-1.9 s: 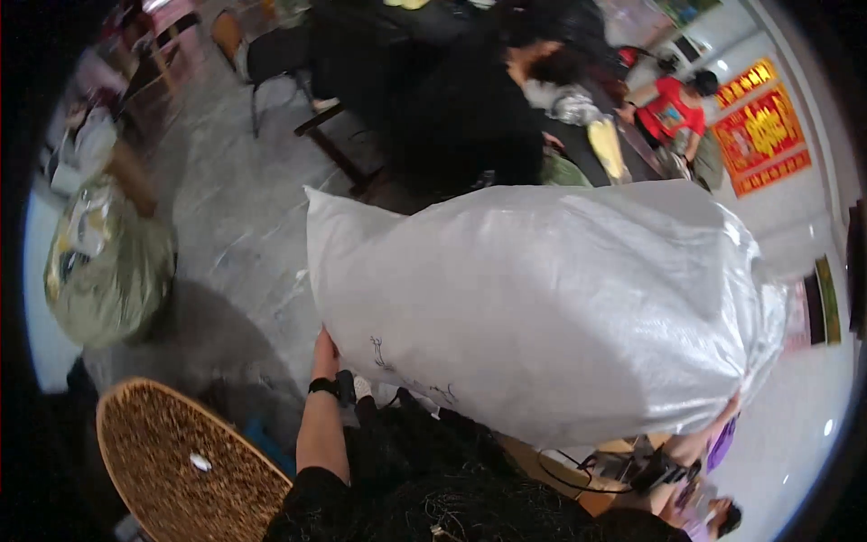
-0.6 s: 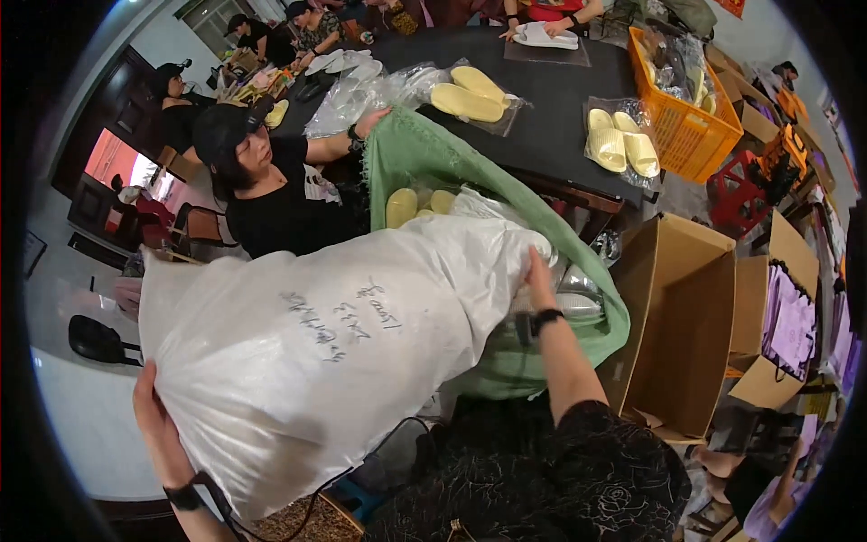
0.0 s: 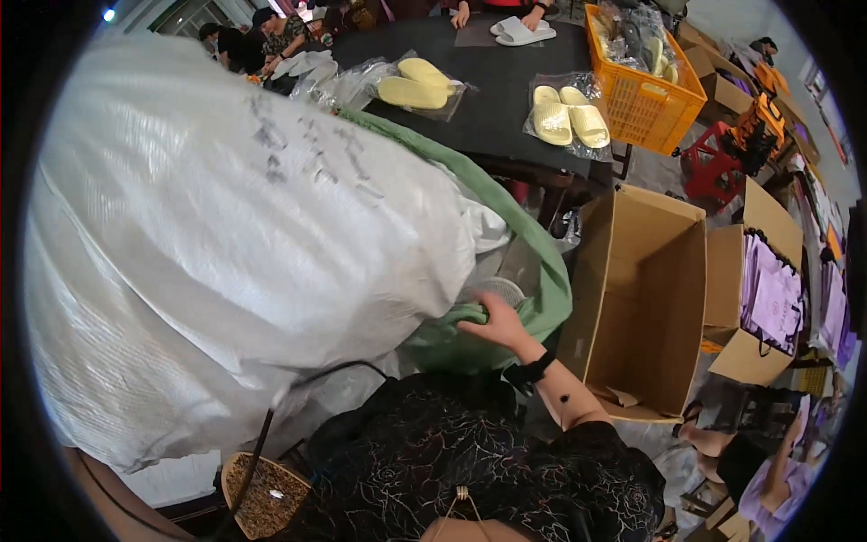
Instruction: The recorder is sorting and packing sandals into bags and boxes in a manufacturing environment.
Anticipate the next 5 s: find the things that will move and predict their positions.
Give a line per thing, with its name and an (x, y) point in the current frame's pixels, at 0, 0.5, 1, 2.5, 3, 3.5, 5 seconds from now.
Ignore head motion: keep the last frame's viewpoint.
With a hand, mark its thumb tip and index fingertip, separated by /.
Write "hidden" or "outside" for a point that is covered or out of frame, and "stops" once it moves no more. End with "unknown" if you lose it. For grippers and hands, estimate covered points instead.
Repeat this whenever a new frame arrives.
white woven sack: (237, 251) (281, 193) (265, 223) (262, 206) (251, 174) (283, 168) (263, 147)
green woven sack: (501, 291) (463, 316) stops
left hand: (89, 251)/(92, 237) (209, 73)/(233, 56) (212, 302)/(223, 272) (155, 252)/(167, 228) (136, 215)/(134, 201) (171, 194)/(172, 180) (137, 151)/(145, 147)
right hand: (455, 328)/(470, 300) (395, 246)/(391, 231) (384, 267)/(377, 239) (297, 14)/(319, 14) outside outside outside

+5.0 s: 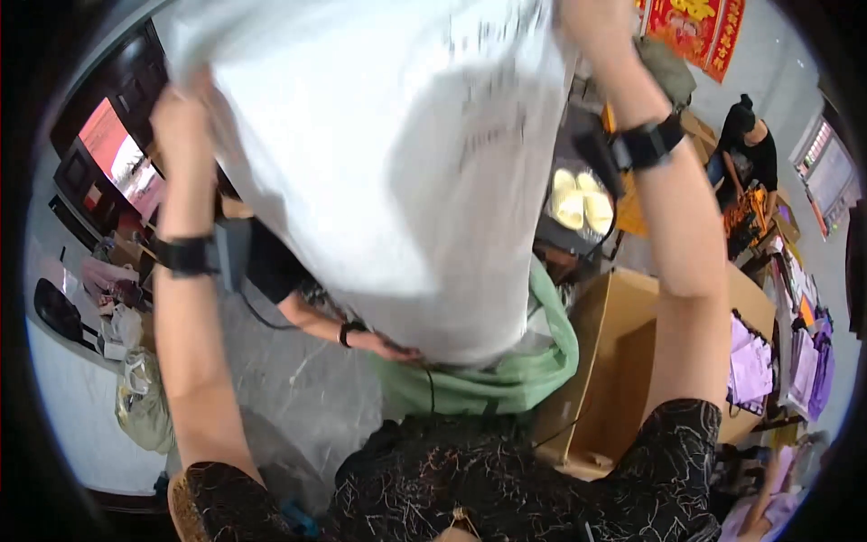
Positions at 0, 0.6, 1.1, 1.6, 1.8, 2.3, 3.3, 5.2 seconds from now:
white woven sack: (400, 163) (411, 175) (411, 150) (370, 130) (379, 144) (448, 155) (281, 147) hidden
green woven sack: (494, 373) (494, 373) (494, 373) (494, 373) (494, 373) (494, 373) (535, 304) (500, 292)
left hand: (197, 67)/(202, 70) (319, 181)/(312, 188) (274, 83)/(282, 69) (213, 91)/(230, 64) (269, 99)/(286, 73) (382, 157)/(347, 80) (99, 119)/(98, 92) unknown
right hand: outside (530, 164)/(537, 143) (490, 158)/(494, 155) (507, 119)/(501, 103) (439, 95)/(436, 76) (559, 18)/outside (596, 257)/(593, 254) (470, 351)/(480, 345)

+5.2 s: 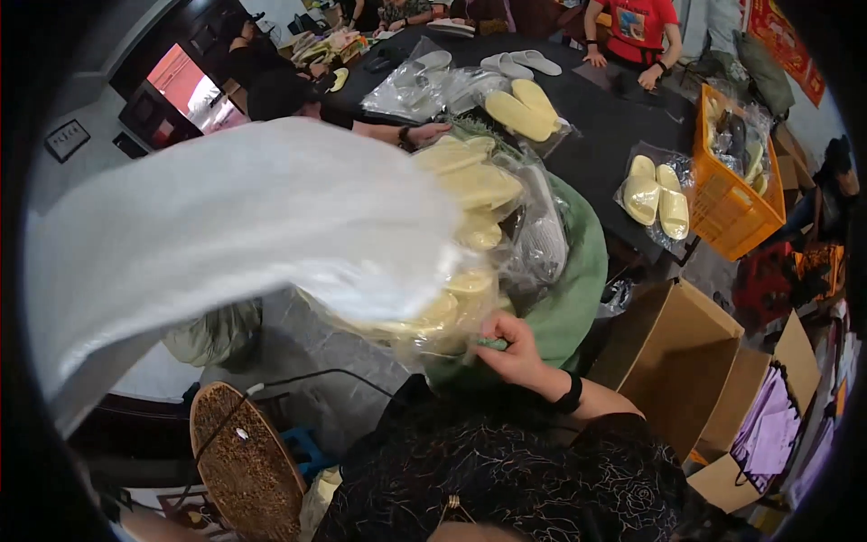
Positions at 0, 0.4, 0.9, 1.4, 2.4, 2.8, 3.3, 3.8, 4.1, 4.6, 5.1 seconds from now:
white woven sack: hidden hidden (208, 343) (337, 360) (373, 386) (341, 370) (349, 381) (380, 395) (401, 379) (423, 370) (411, 368)
green woven sack: (528, 285) (518, 285) (469, 315) (444, 317) (475, 286) (458, 288) (464, 289) (486, 283) (507, 279) (510, 270) (492, 264)
pile of bagged yellow and grey sandals: (461, 237) (461, 237) (461, 237) (461, 237) (415, 257) (469, 242) (472, 257) (427, 256) (427, 256) (428, 238) (408, 228)
right hand: (468, 344)/(480, 341) (492, 313)/(503, 307) (472, 355)/(484, 340) (406, 420)/(400, 403) (381, 312)/(377, 261) (444, 288)/(446, 241) (425, 314)/(432, 279) (538, 306)/(545, 303) (651, 310)/(649, 281) (519, 290)/(521, 266) (433, 194)/(430, 139)

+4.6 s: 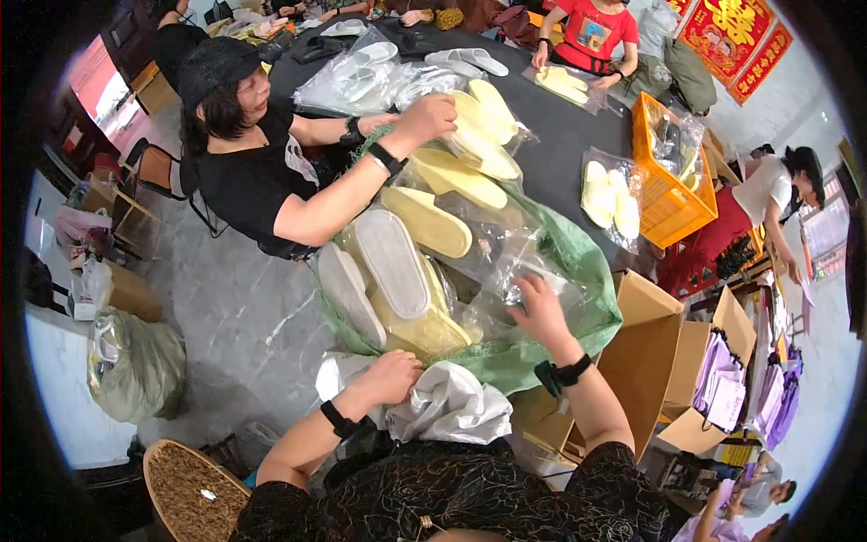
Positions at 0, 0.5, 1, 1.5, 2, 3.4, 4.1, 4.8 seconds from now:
white woven sack: (433, 402) (423, 404) (420, 414) (397, 424) (301, 435) (103, 374) (78, 269) (83, 201)
green woven sack: (474, 278) (455, 274) (450, 268) (449, 270) (458, 260) (458, 260) hidden hidden
pile of bagged yellow and grey sandals: (413, 257) (404, 251) (418, 262) (379, 287) (403, 289) (269, 228) hidden hidden
left hand: (411, 388)/(417, 377) (396, 399)/(403, 386) (396, 404)/(400, 397) (376, 410)/(381, 403) (261, 428)/(261, 405) (92, 394)/(93, 382) (66, 301)/(69, 291) (70, 236)/(72, 236)
right hand: (519, 305)/(521, 281) (437, 211)/(445, 148) (440, 269)/(454, 218) (410, 390)/(402, 355) (428, 395)/(442, 364) (211, 326)/(216, 321) (160, 245)/(166, 241) (129, 183)/(138, 188)

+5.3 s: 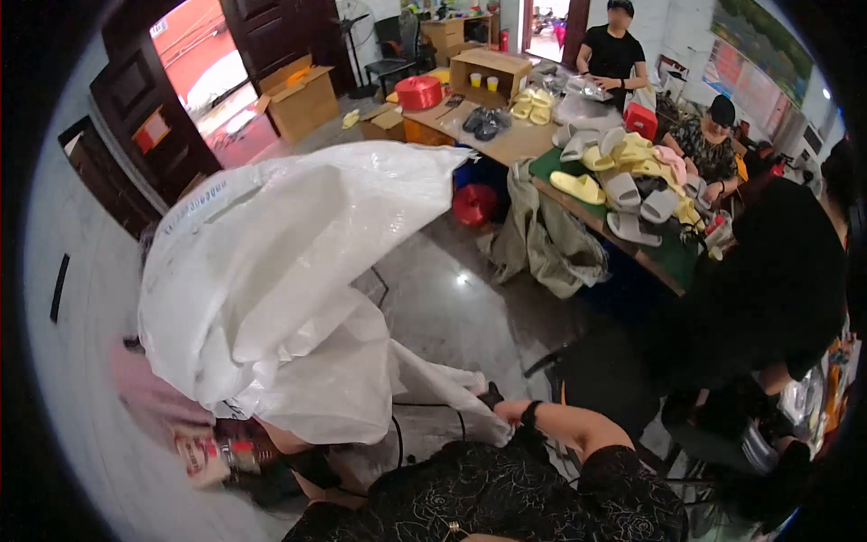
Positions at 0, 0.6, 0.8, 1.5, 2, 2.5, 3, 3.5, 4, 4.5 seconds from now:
white woven sack: (291, 291) (305, 185) (307, 169) (353, 110) (378, 102) (366, 114) (367, 111) (373, 132) stops
left hand: (307, 442)/(298, 427) (295, 221)/(289, 215) (274, 196)/(279, 193) (300, 119)/(292, 129) (365, 106)/(368, 103) (346, 95)/(348, 96) (374, 103)/(377, 98) (386, 125)/(381, 121) (389, 117)/(390, 119) (390, 119)/(388, 121)
right hand: (492, 430)/(496, 429) (439, 270)/(438, 279) (418, 230)/(415, 239) (416, 105)/(414, 109) (372, 99)/(373, 101) (392, 132)/(398, 133) (391, 122)/(396, 126) (400, 129)/(406, 134) (406, 116)/(407, 121) (412, 104)/(410, 112)

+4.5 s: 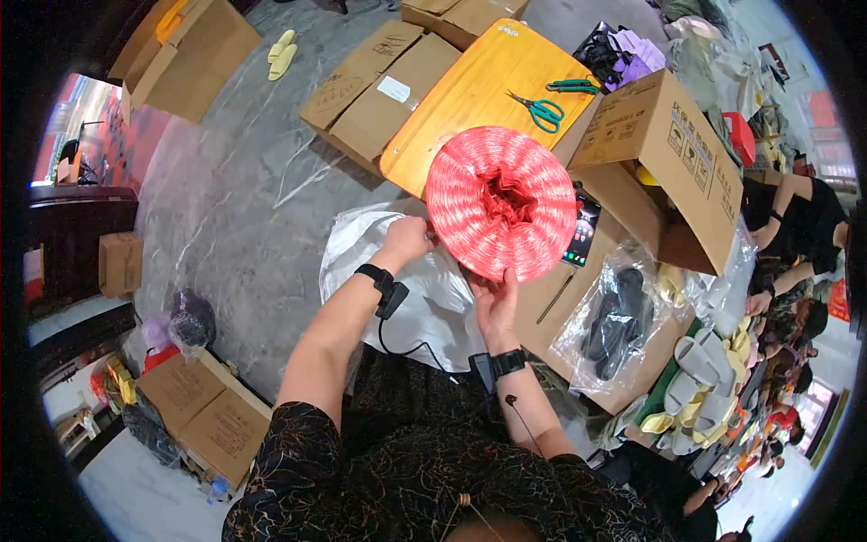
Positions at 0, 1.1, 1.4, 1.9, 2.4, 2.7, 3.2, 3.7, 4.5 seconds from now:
white woven sack: (400, 287) (415, 271) (425, 292) (418, 292) (399, 267) (393, 269) (395, 241) (402, 249) (453, 353)
large roll of red plastic twine: (501, 202) (521, 190) (521, 190) (521, 190) (511, 185) (506, 181) (497, 182) (508, 186) (543, 271)
left hand: (434, 243)/(425, 236) (428, 194)/(430, 178) (436, 193)/(435, 179) (421, 195)/(422, 175) (475, 296)/(471, 265) (476, 287)/(481, 265) (547, 269)/(546, 249) (505, 338)/(509, 309) (529, 360)/(545, 324)
right hand: (513, 269)/(497, 257) (471, 283)/(476, 276) (522, 293)/(525, 293) (525, 335)/(527, 332) (475, 245)/(498, 177) (488, 235)/(498, 170) (480, 232)/(487, 170) (460, 241)/(477, 187) (509, 476)/(515, 476)

